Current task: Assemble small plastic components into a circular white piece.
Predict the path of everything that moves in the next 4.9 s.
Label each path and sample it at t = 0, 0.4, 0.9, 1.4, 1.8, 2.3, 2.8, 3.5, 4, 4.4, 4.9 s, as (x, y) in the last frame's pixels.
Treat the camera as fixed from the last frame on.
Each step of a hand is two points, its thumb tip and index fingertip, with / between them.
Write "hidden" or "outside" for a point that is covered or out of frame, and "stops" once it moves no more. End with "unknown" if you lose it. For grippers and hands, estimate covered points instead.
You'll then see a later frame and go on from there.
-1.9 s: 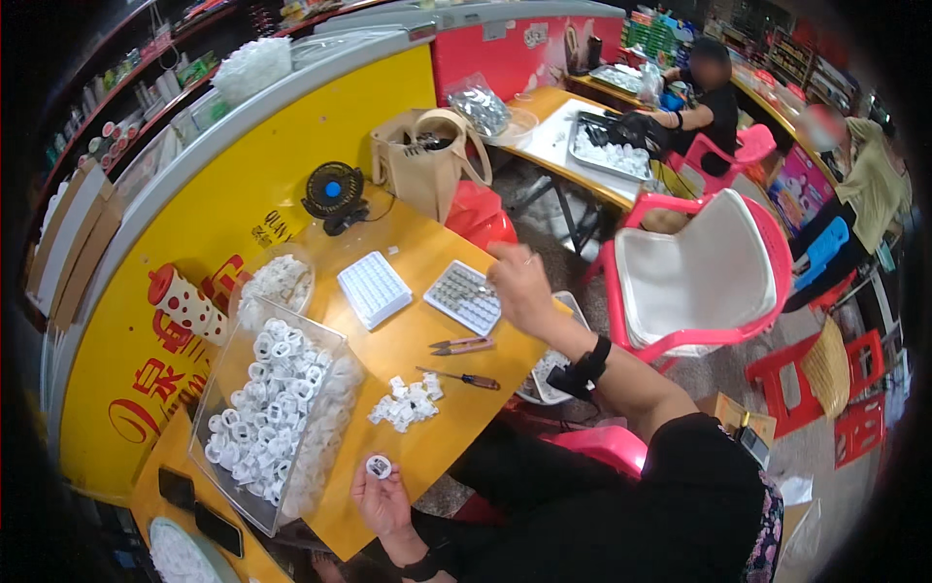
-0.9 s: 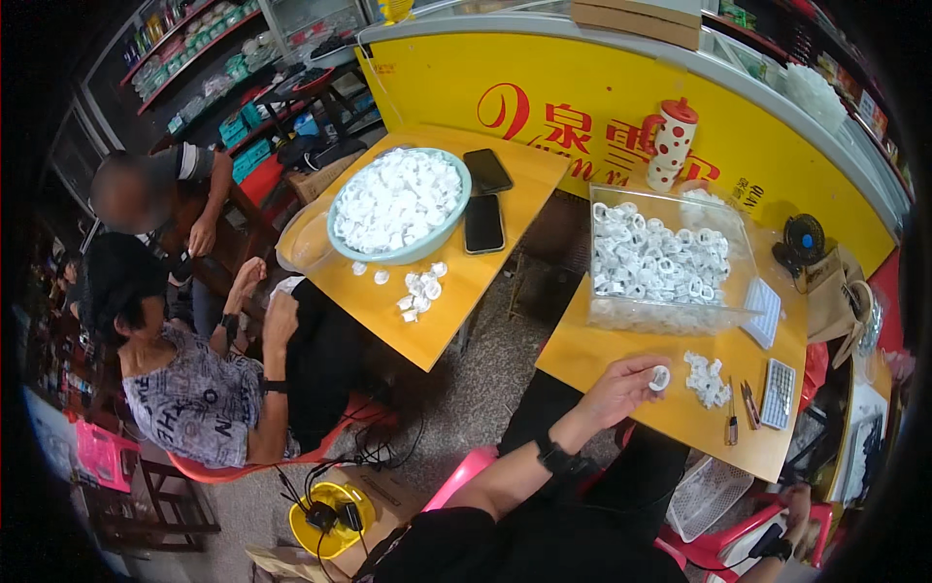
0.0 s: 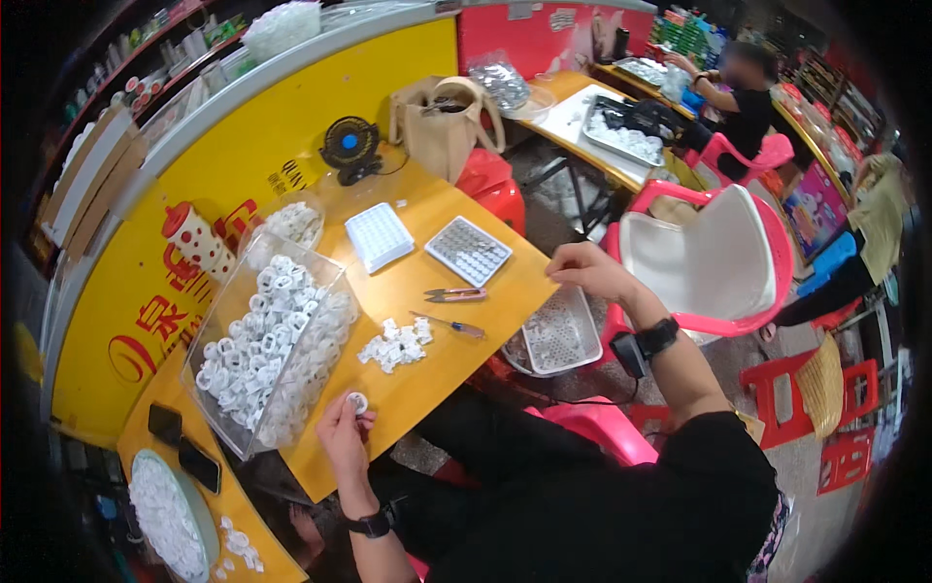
left hand: (351, 401)/(355, 393) (343, 399)/(343, 392) (311, 451)/(307, 441) (170, 525)/(152, 539) (298, 306)/(286, 291) (337, 267)/(328, 255) (316, 212)/(307, 206) (274, 235)/(266, 235) (168, 544)/(162, 565) (168, 515)/(145, 521) (156, 512)/(143, 517)
right hand: (555, 279)/(551, 276) (478, 319)/(475, 313) (524, 185)/(522, 188) (645, 213)/(638, 214) (647, 211)/(652, 196) (708, 180)/(742, 162) (631, 165)/(632, 167) (619, 168)/(618, 166) (611, 176)/(604, 170) (565, 232)/(564, 222) (502, 253)/(500, 236)

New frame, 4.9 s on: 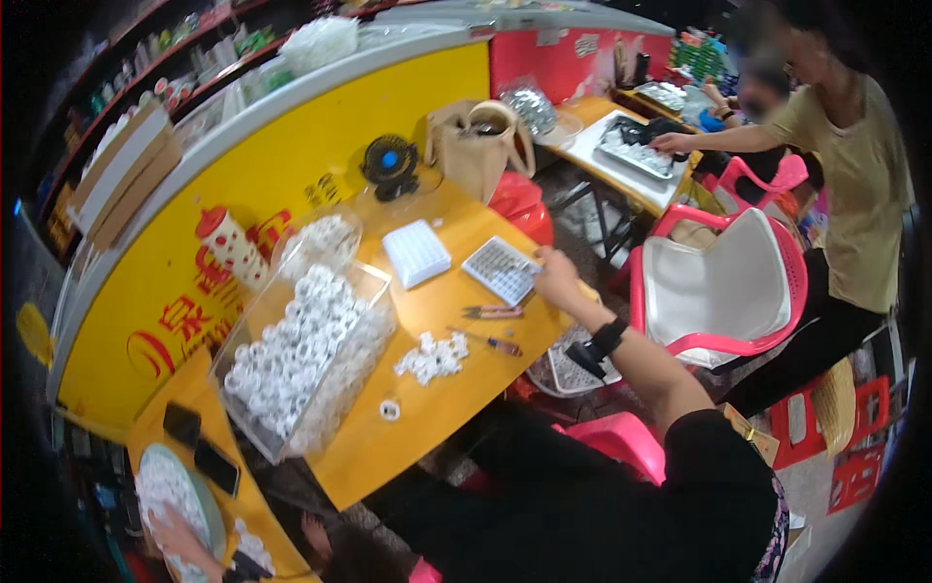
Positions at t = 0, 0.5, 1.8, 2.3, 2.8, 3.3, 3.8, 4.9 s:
white tray of button cells: (502, 271) (478, 266) stops
handful of small white plastic pieces: hidden hidden hidden (154, 529) (136, 549) (122, 409) (620, 259) (691, 302)
left hand: (162, 513)/(147, 517) (167, 505)/(148, 509) (159, 502)/(143, 500) (160, 513)/(147, 512) (130, 542)/(125, 531) (101, 411)/(103, 368) (609, 233)/(623, 237) (668, 326)/(669, 331)
right hand: (533, 272)/(531, 255) (547, 257)/(547, 243) (515, 289)/(514, 286) (542, 283)/(540, 284) (504, 339)/(500, 337) (558, 352)/(551, 350) (712, 325)/(713, 326) (726, 320)/(727, 310)

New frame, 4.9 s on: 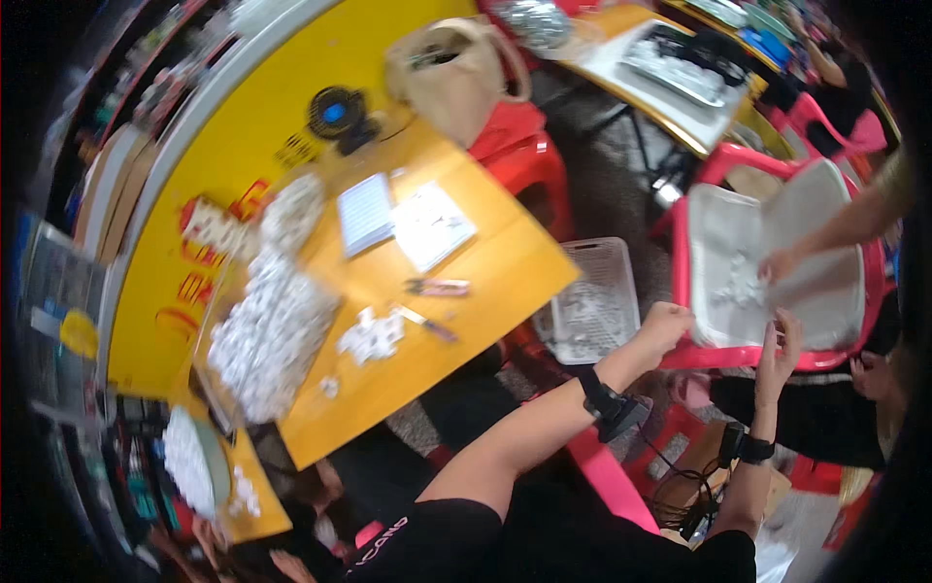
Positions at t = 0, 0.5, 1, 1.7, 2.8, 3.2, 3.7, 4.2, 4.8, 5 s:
white circular piece with dark centre: (329, 386) (329, 386) (329, 386) (329, 386) (350, 404) (355, 403) (361, 397) (353, 391) (341, 399) (338, 402)
left hand: (687, 317)/(687, 322) (410, 439)/(432, 422) (314, 426)/(317, 414) (343, 406)/(321, 393) (355, 418)/(338, 396) (355, 415)/(349, 394) (349, 408)/(349, 384) (344, 401)/(342, 380) (330, 405)/(330, 385) (327, 409)/(328, 387)
right hand: (765, 326)/(768, 311) (455, 330)/(459, 322) (558, 257)/(559, 242) (497, 367)/(480, 362) (352, 397)/(350, 394) (357, 395)/(355, 395) (462, 318)/(460, 315) (463, 319)/(469, 315) (458, 324)/(458, 324) (459, 327)/(458, 326)

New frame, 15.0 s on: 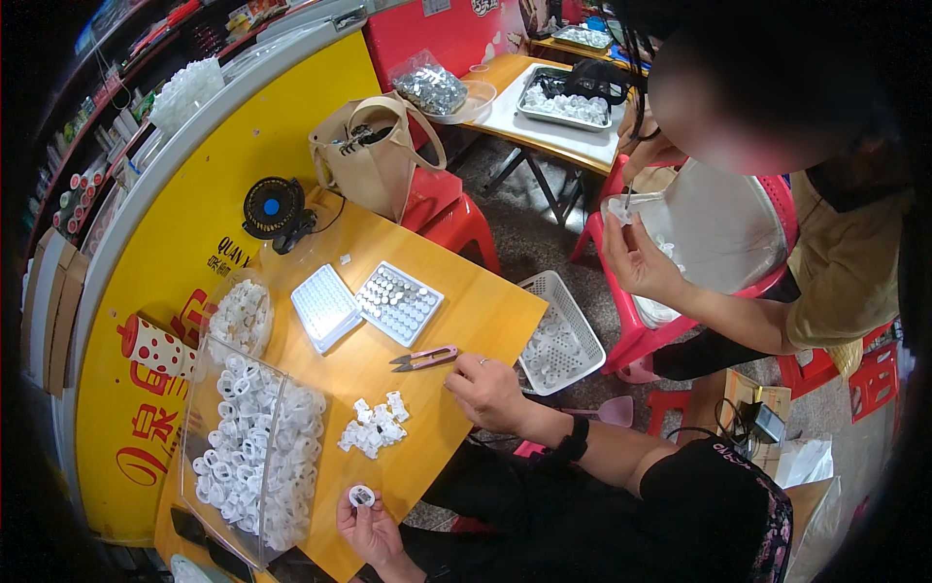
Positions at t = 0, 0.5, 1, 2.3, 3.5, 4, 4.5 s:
white circular plastic shell: (620, 210) (620, 210) (620, 210) (547, 287) (510, 317) (506, 324) (503, 326)
right hand: (461, 391)/(462, 386) (461, 394)/(461, 385) (459, 390)/(456, 386) (531, 305)/(558, 285) (510, 334)/(524, 283) (505, 343)/(520, 286) (501, 347)/(518, 289)

